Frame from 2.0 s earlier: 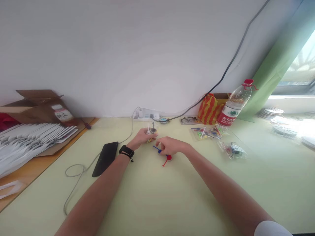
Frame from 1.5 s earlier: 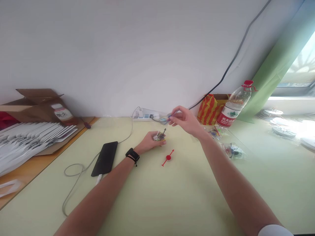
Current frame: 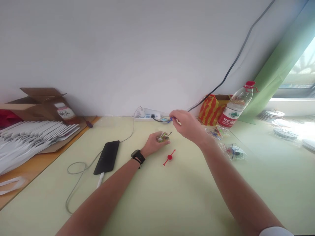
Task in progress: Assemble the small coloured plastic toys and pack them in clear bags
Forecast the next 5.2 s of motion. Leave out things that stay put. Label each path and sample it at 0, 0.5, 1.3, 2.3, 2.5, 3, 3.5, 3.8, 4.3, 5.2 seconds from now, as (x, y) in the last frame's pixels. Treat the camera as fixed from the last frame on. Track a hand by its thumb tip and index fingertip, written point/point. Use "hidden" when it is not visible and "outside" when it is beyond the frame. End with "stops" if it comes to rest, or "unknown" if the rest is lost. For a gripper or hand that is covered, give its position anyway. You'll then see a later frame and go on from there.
blue plastic toy with thin stems: (171, 119) (172, 121) (173, 130) (165, 129) (165, 131) hidden hidden hidden hidden hidden
red plastic toy with thin stems: (170, 157) (170, 157) (170, 157) (170, 157) (170, 157) (170, 157) (170, 157) (170, 157) (165, 145) (161, 128)
left hand: (170, 142)/(167, 138) (170, 139)/(168, 134) (162, 125)/(166, 127) (165, 135)/(164, 135) (164, 134)/(161, 135) (160, 127)/(159, 128) (163, 136)/(161, 121) (165, 139)/(164, 133) (166, 144)/(166, 139) (168, 143)/(161, 143)
right hand: (176, 120)/(171, 122) (175, 117)/(175, 119) (175, 125)/(176, 129) (169, 126)/(164, 127) (170, 129)/(164, 129) (168, 129)/(167, 132) (169, 127)/(168, 129) (169, 135)/(166, 131) (168, 147)/(168, 148) (166, 127)/(164, 127)

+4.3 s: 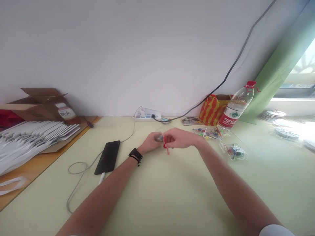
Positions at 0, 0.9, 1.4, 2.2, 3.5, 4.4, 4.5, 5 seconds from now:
red plastic toy with thin stems: (165, 145) (162, 128) (162, 130) hidden hidden hidden hidden hidden
clear bag of coloured plastic toys: (160, 138) (163, 136) (163, 136) (163, 137) (164, 138) (169, 136) (168, 135) (158, 126)
left hand: (167, 144)/(166, 139) (169, 143)/(161, 143) (169, 143)/(162, 143) (168, 142)/(164, 143) (169, 144)/(164, 145) (169, 129)/(172, 134) (167, 127)/(171, 130) (152, 114)/(157, 115)
right hand: (169, 147)/(168, 148) (166, 127)/(165, 127) (168, 129)/(164, 131) (168, 129)/(165, 129) (166, 139)/(166, 137) (170, 120)/(169, 133) (170, 120)/(169, 132) (167, 131)/(168, 129)

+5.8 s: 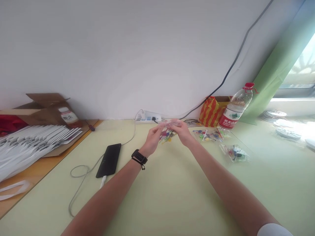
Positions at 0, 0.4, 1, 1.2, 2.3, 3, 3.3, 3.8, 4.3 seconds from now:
left hand: (165, 124)/(170, 124) (161, 121)/(166, 122) (161, 122)/(162, 122) (159, 122)/(160, 119) (158, 122)/(158, 121) (158, 121)/(159, 121) (160, 123)/(160, 119) (158, 122)/(158, 121) (163, 125)/(163, 127)
right hand: (168, 127)/(169, 124) (171, 128)/(172, 124) (172, 123)/(171, 122) (173, 123)/(172, 120) (175, 121)/(175, 121) (175, 120)/(175, 121) (172, 121)/(173, 118) (175, 121)/(173, 121) (170, 125)/(170, 125)

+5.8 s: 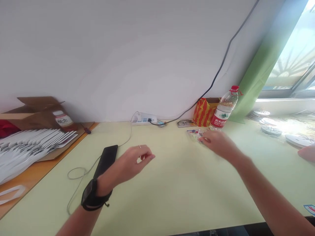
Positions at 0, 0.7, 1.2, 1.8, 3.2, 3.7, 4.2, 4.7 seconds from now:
clear bag of coloured plastic toys: (204, 140) (208, 148) stops
black smartphone: (106, 161) (106, 161) (107, 162) (106, 161) (98, 162) (99, 161) (99, 161) (94, 167)
right hand: (202, 140)/(206, 147) (222, 181)/(217, 173) (232, 185)/(229, 181) stops

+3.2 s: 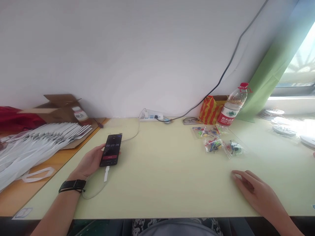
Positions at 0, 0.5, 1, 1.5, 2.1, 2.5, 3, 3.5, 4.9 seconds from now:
left hand: (108, 145)/(115, 142) (113, 151)/(117, 141) (114, 148)/(117, 141) (111, 146)/(117, 144) (110, 147)/(118, 148) (111, 148)/(117, 149) (112, 146)/(119, 148) (113, 148)/(117, 149) (114, 147)/(118, 151)

